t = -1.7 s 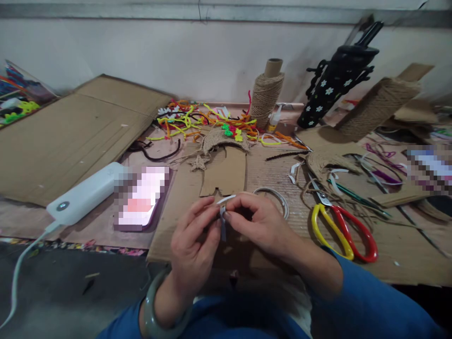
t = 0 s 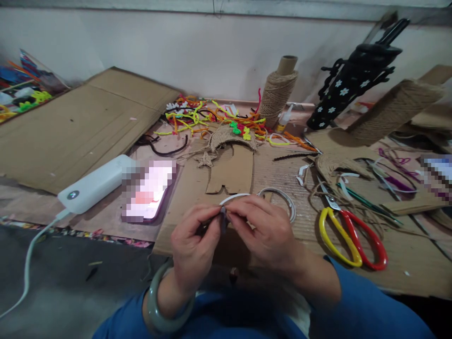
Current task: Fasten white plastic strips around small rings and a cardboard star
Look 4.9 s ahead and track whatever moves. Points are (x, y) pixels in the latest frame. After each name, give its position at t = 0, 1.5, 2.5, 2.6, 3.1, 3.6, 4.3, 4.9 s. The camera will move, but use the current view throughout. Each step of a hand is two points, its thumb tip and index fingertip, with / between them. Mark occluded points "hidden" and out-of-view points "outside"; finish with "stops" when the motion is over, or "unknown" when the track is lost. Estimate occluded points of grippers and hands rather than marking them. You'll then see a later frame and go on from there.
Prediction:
small cardboard star: (224, 218) (228, 219) (226, 216) (226, 214) (228, 208) (229, 207) (230, 206) (234, 200)
short white plastic strip: (223, 219) (227, 229) (227, 220) (227, 219) (229, 216) hidden hidden (237, 201)
left hand: (219, 216)/(224, 211) (224, 217)/(222, 214) (222, 215)/(217, 212) (222, 215)/(216, 211) (224, 219)/(227, 216) (220, 217)/(225, 215) (220, 215)/(223, 219) (218, 206)/(214, 192)
right hand: (231, 213)/(221, 213) (231, 214)/(229, 219) (229, 222)/(226, 223) (229, 222)/(224, 223) (233, 216)/(226, 219) (231, 216)/(224, 219) (231, 219)/(226, 220) (245, 198)/(248, 194)

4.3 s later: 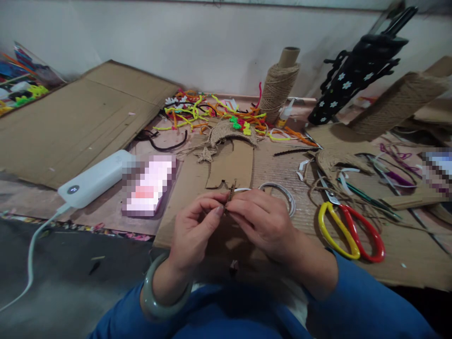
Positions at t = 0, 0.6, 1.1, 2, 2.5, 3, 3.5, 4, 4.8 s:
short white plastic strip: hidden (237, 194) (240, 200) (220, 205) (221, 204) (224, 201) stops
left hand: (220, 208)/(223, 212) (218, 199)/(214, 186) (227, 208)/(225, 213) (227, 207)/(225, 203) (226, 208)/(228, 203) (224, 205)/(227, 211) (227, 209)/(233, 216) (227, 208)/(235, 211) (229, 210)/(237, 201)
right hand: (231, 212)/(226, 213) (245, 191)/(248, 187) (235, 205)/(235, 190) (233, 206)/(236, 201) (233, 213)/(232, 210) (237, 200)/(234, 182) (232, 203)/(233, 209) stops

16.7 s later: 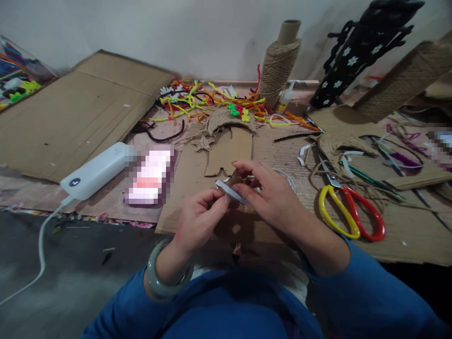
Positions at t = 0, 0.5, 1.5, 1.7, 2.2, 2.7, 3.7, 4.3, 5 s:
small cardboard star: (234, 186) (233, 186) (234, 187) (233, 189) (237, 184) (252, 183) (248, 186) stops
short white plastic strip: (230, 191) (227, 187) (226, 187) (231, 192) (232, 183) (248, 183) (245, 185) stops
left hand: (229, 197)/(236, 204) (228, 197)/(232, 204) (230, 199)/(233, 206) (230, 199)/(235, 206) (235, 196)/(242, 204) (249, 195)/(255, 202) (245, 196)/(251, 200) (245, 196)/(252, 200) (244, 194)/(250, 195)
right hand: (238, 185)/(230, 168) (236, 191)/(226, 174) (235, 189)/(225, 177) (238, 184)/(226, 177) (246, 190)/(240, 197) (261, 186)/(256, 193) (254, 188)/(249, 195) (255, 189)/(251, 196) (254, 187)/(249, 193)

